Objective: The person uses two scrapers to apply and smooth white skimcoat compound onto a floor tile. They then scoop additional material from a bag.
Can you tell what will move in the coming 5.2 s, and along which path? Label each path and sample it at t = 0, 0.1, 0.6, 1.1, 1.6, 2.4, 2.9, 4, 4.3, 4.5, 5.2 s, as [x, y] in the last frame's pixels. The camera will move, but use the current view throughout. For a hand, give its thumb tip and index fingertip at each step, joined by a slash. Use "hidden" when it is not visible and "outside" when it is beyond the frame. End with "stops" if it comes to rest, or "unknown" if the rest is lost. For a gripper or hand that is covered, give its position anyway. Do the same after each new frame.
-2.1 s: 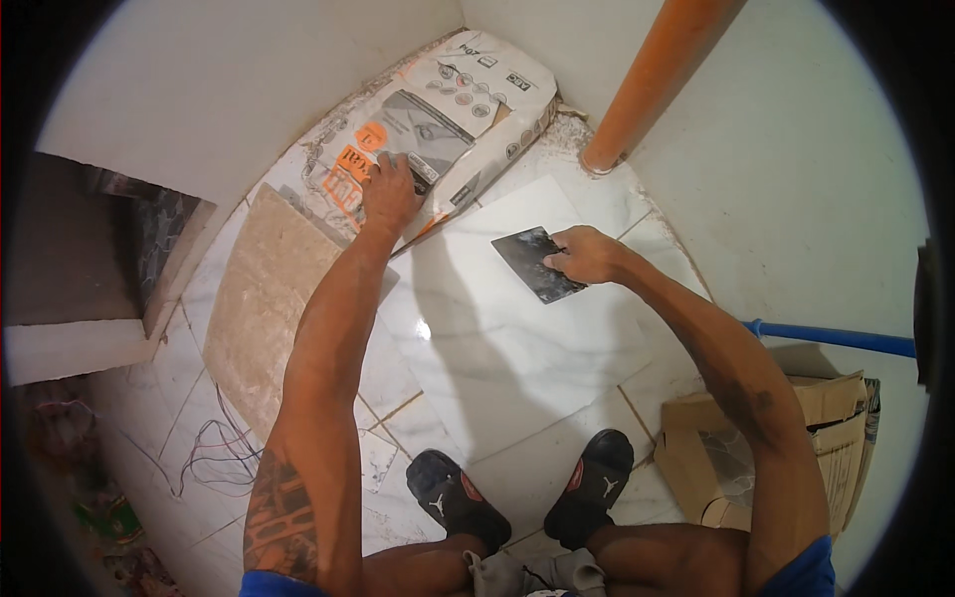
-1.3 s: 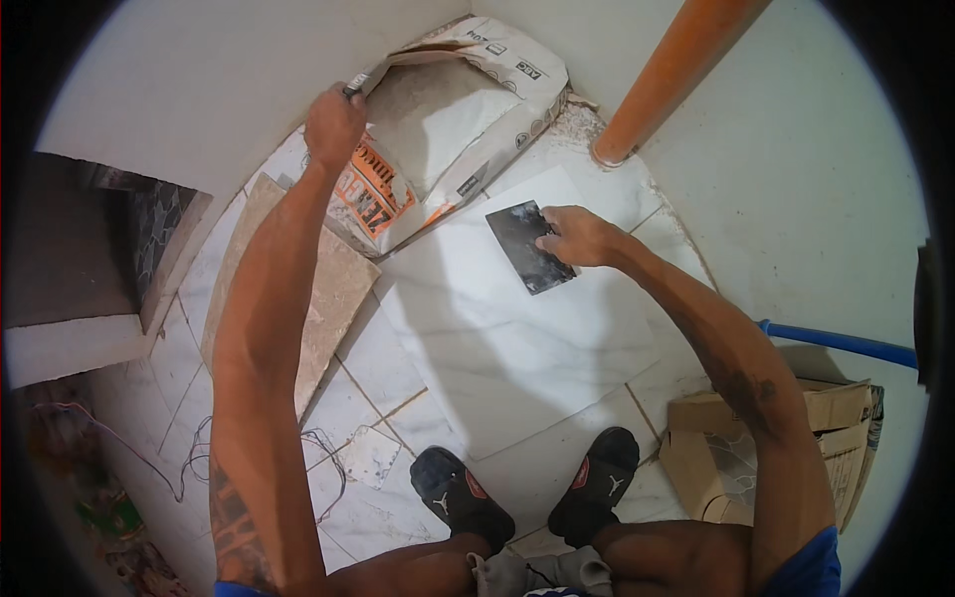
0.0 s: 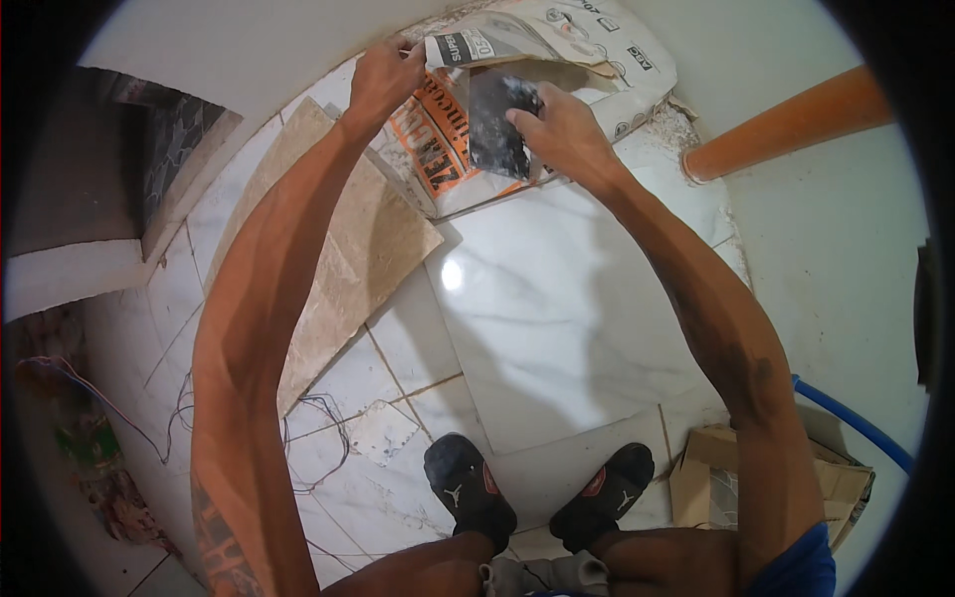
white and orange skimcoat bag: [515, 104] [515, 105] [508, 108] [513, 101] [518, 96] [506, 104] [512, 104] [513, 100] [528, 89] [533, 84] [538, 81]
flat metal scraper: [500, 124] [496, 117] [500, 100] [505, 95] [503, 72] [463, 66] [480, 61] [582, 118] [565, 230] [532, 220] [537, 192]
left hand: [421, 43]/[419, 53] [426, 48]/[420, 56] [452, 186]/[425, 174] [441, 178]/[431, 174] [443, 148]/[422, 152] [438, 152]/[417, 144] [444, 152]/[426, 150] [440, 130]/[417, 133] [447, 96]/[421, 97] [451, 78]/[421, 77] [441, 65]/[411, 67]
right hand: [517, 110]/[533, 107] [507, 94]/[523, 88] [506, 71]/[526, 62] [511, 68]/[531, 67] [510, 40]/[530, 41] [467, 53]/[486, 40] [485, 52]/[498, 44] [592, 70]/[591, 84] [542, 172]/[553, 153] [513, 166]/[526, 135] [522, 137]/[524, 137]

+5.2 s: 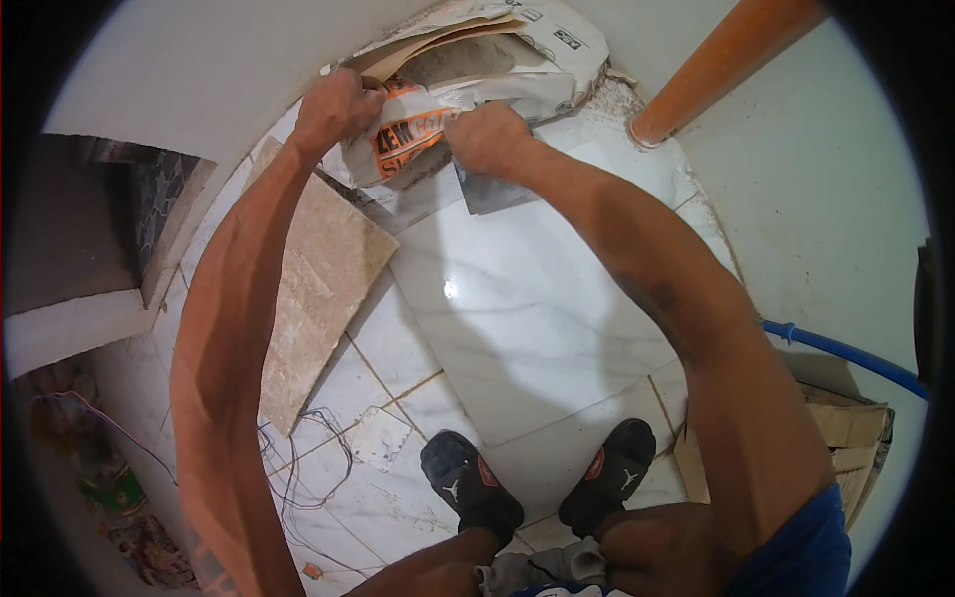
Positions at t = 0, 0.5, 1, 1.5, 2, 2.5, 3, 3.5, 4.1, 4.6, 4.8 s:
white and orange skimcoat bag: [470, 82] [498, 71] [471, 92] [464, 95] [465, 95] [468, 93] [449, 92] [456, 87] [455, 85] [433, 93] [424, 98]
flat metal scraper: [489, 187] [530, 180] [446, 208] [430, 220] [446, 225] [568, 140] [562, 112] [529, 117] [562, 90] [517, 78] [496, 83]
left hand: [377, 86]/[354, 93] [454, 52]/[434, 45] [407, 98]/[381, 111] [339, 145]/[327, 179] [334, 147]/[333, 172] [396, 126]/[351, 113] [384, 86]/[377, 84] [352, 69]/[344, 76] [320, 9]/[322, 27] [309, 2]/[311, 12] [303, 16]/[310, 27]
right hand: [465, 138]/[469, 137] [501, 117]/[515, 120] [400, 178]/[409, 202] [399, 189]/[402, 206] [414, 184]/[410, 194] [538, 102]/[546, 122] [566, 62]/[569, 70] [556, 92]/[548, 92] [591, 74]/[584, 70] [544, 55]/[545, 56] [520, 71]/[521, 72]

